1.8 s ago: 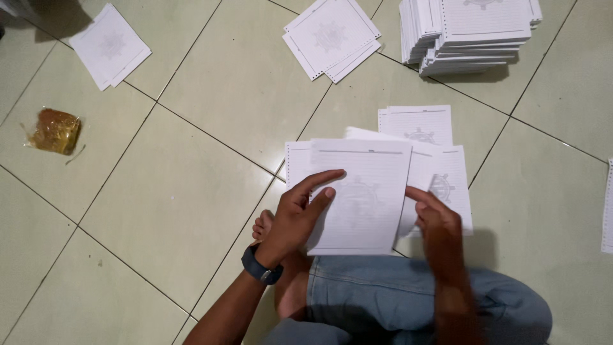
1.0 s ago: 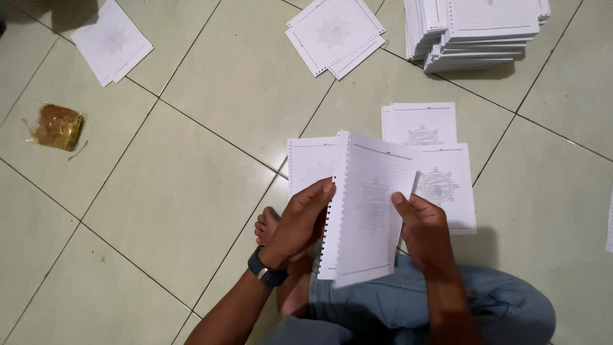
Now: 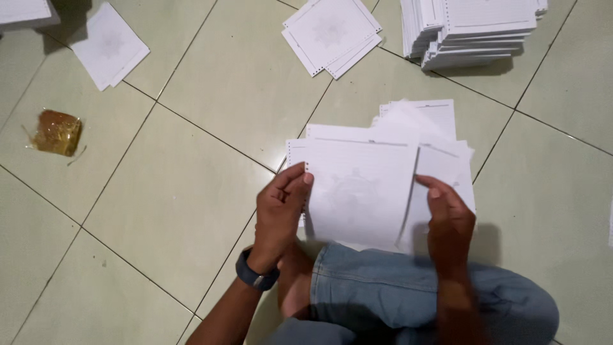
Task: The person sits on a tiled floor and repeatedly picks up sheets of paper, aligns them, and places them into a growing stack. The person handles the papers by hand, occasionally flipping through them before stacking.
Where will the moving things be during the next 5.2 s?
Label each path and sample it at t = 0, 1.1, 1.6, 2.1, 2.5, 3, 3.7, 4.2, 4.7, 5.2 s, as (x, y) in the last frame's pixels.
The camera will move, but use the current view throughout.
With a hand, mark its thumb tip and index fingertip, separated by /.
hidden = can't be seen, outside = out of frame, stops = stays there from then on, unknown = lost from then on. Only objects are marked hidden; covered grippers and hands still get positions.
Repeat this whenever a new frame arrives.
bunch of faintly printed punched sheets: (364, 190) (377, 188) (381, 193) (378, 193) (369, 191) (407, 187) (383, 187) (473, 192) (523, 181) (523, 181)
bunch of ship-wheel printed sheets: (458, 182) (458, 182) (458, 182) (458, 182) (458, 182) (458, 182) (458, 182) (458, 182) (458, 182) (438, 167)
left hand: (305, 182)/(305, 169) (318, 193)/(325, 186) (317, 182)/(324, 177) (315, 187)/(320, 177) (329, 202)/(325, 185) (294, 187)/(304, 166) (325, 191)/(327, 194) (387, 196)/(359, 162) (405, 199)/(409, 183) (405, 198)/(405, 182)
right hand: (436, 200)/(423, 184) (413, 197)/(410, 227) (421, 199)/(417, 212) (420, 197)/(417, 201) (415, 195)/(417, 186) (471, 192)/(499, 162) (415, 195)/(413, 208) (471, 189)/(505, 191) (492, 169)/(520, 156) (446, 182)/(461, 181)

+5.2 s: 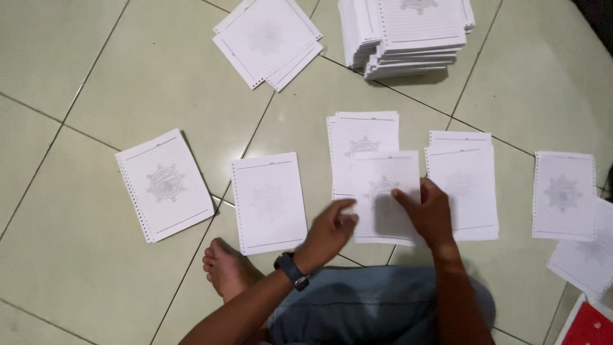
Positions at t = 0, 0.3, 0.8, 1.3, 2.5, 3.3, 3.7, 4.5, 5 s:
bunch of ship-wheel printed sheets: (385, 196) (369, 175) (372, 173) (395, 182) (328, 276) (332, 263) (349, 253) (298, 216) (287, 212)
few ship-wheel printed sheets: (364, 136) (364, 136) (364, 136) (364, 136) (364, 136) (364, 136) (364, 136) (364, 136) (372, 158)
left hand: (356, 224)/(356, 205) (344, 204)/(342, 184) (341, 205)/(348, 188) (337, 182)/(326, 168) (262, 233)/(248, 203) (293, 242)/(296, 260) (294, 242)/(290, 243) (275, 226)/(253, 200) (266, 222)/(249, 199)
right hand: (395, 199)/(409, 195) (377, 174)/(399, 168) (381, 171)/(406, 160) (425, 170)/(423, 165) (376, 214)/(376, 211) (365, 219)/(371, 212) (390, 207)/(388, 209) (363, 185)/(392, 171) (383, 182)/(415, 174)

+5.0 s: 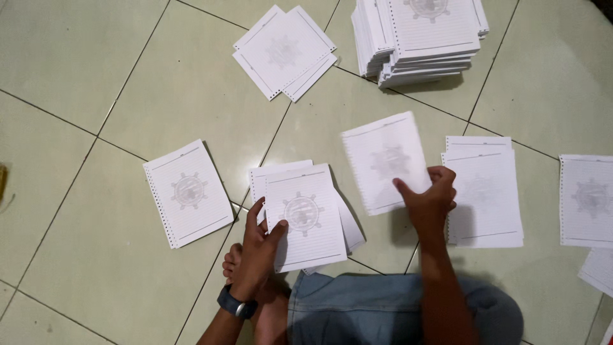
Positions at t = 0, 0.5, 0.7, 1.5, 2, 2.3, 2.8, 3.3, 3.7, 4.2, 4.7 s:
bunch of ship-wheel printed sheets: (305, 215) (308, 214) (301, 215) (284, 209) (292, 223) (304, 221) (342, 239) (335, 229) (334, 227) (332, 223) (326, 201)
few ship-wheel printed sheets: (387, 163) (375, 160) (301, 213) hidden hidden hidden hidden hidden hidden hidden hidden
ship-wheel printed punched sheet: hidden hidden (372, 166) (384, 165) (414, 147) (303, 221) hidden hidden hidden hidden hidden
left hand: (284, 226)/(267, 204) (285, 228)/(295, 212) (278, 220)/(283, 236) (256, 222)/(258, 235) (269, 227)/(225, 203) (257, 222)/(258, 203) (305, 260)/(299, 219) (317, 240)/(309, 220) (316, 235)/(309, 222) (312, 231)/(307, 225) (296, 230)/(294, 213)
right hand: (398, 187)/(432, 179) (392, 217)/(395, 189) (336, 226)/(341, 220) (409, 188)/(415, 189) (432, 181)/(432, 203) (335, 236)/(341, 230) (349, 242)/(354, 224) (344, 233)/(356, 209) (340, 230)/(347, 219) (338, 224)/(349, 221) (332, 222)/(346, 211)

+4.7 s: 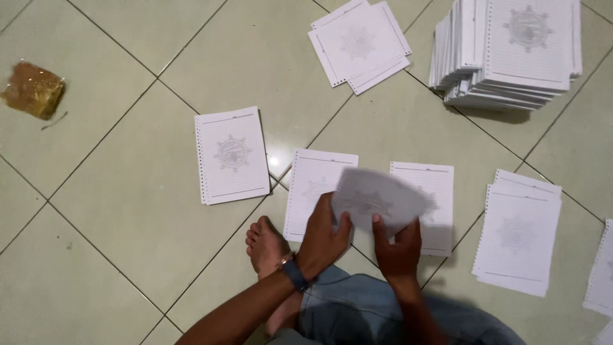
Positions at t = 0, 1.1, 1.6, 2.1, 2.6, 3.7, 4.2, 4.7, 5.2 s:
bunch of ship-wheel printed sheets: (381, 199) (340, 204) (347, 214) (345, 196) (519, 94) (527, 30) stops
thin pile of faintly printed sheets: (316, 192) (329, 209) hidden hidden hidden hidden hidden hidden hidden
small stack of pale-emblem punched sheets: (359, 43) (359, 43) (359, 43) (359, 43) (359, 43) (359, 43) (356, 47) (363, 33) (360, 79)
left hand: (345, 219)/(346, 202) (310, 219)/(308, 206) (316, 224)/(313, 216) (334, 217)/(327, 194) (498, 63)/(490, 49) (376, 48)/(359, 35) (349, 78)/(323, 53) (349, 57)/(305, 57) (323, 79)/(305, 75)
right hand: (378, 221)/(393, 215) (353, 224)/(369, 234) (346, 226)/(358, 219) (364, 229)/(372, 219) (596, 122)/(611, 98) (539, 64)/(546, 56) (380, 51)/(405, 35) (402, 29)/(403, 32) (390, 89)/(397, 92)

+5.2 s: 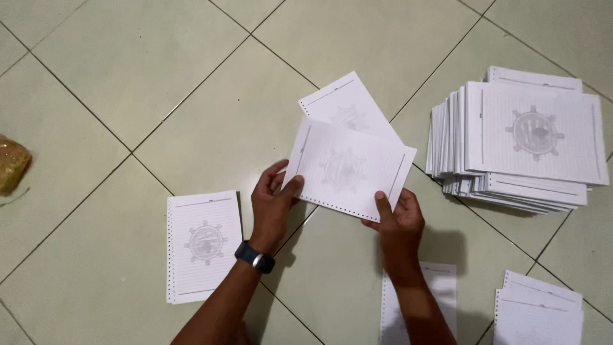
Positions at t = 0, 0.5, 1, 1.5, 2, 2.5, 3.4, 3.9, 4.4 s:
small stack of pale-emblem punched sheets: (349, 170) (541, 125) (557, 127) (535, 130) stops
small stack of pale-emblem punched sheets: (345, 108) (345, 108) (345, 108) (345, 108) (345, 108) (345, 108) (354, 144) outside outside
left hand: (304, 183)/(286, 168) (454, 151)/(450, 139) (499, 143)/(495, 131) (486, 146)/(475, 129) (482, 158)/(472, 143) (455, 168)/(449, 156) (317, 181)/(316, 160) outside outside
right hand: (381, 196)/(390, 194) outside outside (607, 148)/outside (609, 146)/(604, 145) unknown

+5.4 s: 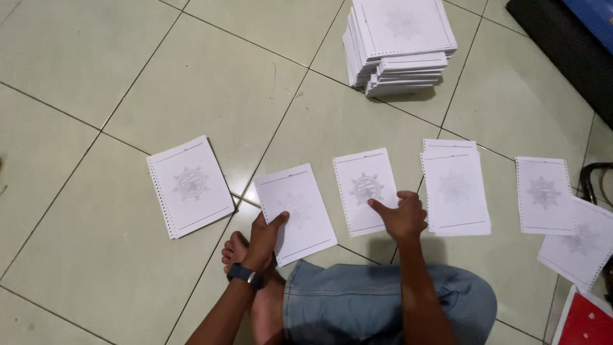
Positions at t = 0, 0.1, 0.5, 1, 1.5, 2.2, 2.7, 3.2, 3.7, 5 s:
thin set of ship-wheel printed sheets: (366, 191) (366, 192) (335, 188) (326, 210) (326, 212) (349, 149) (414, 13) (413, 18) stops
small stack of pale-emblem punched sheets: (295, 213) (295, 213) (286, 212) (323, 211) (324, 212) hidden hidden hidden hidden hidden
thick stack of ship-wheel printed sheets: (191, 185) (191, 185) (191, 185) (191, 185) (191, 185) (191, 185) (191, 185) (191, 185) (191, 185) (333, 198)
left hand: (289, 216)/(285, 214) (289, 216)/(286, 214) (283, 212)/(283, 211) (306, 226)/(304, 221) (300, 225)/(296, 215) (339, 160)/(319, 134) (394, 21)/(377, 3) (395, 28)/(379, 8) (307, 70)/(299, 57) (301, 204)/(300, 192)
right hand: (372, 205)/(401, 201) (379, 205)/(402, 202) (348, 205)/(356, 221) (327, 226)/(336, 211) (327, 226)/(339, 213) (376, 184)/(388, 172) (445, 32)/(455, 21) (443, 35)/(451, 28) (425, 55)/(443, 37) (340, 210)/(345, 204)

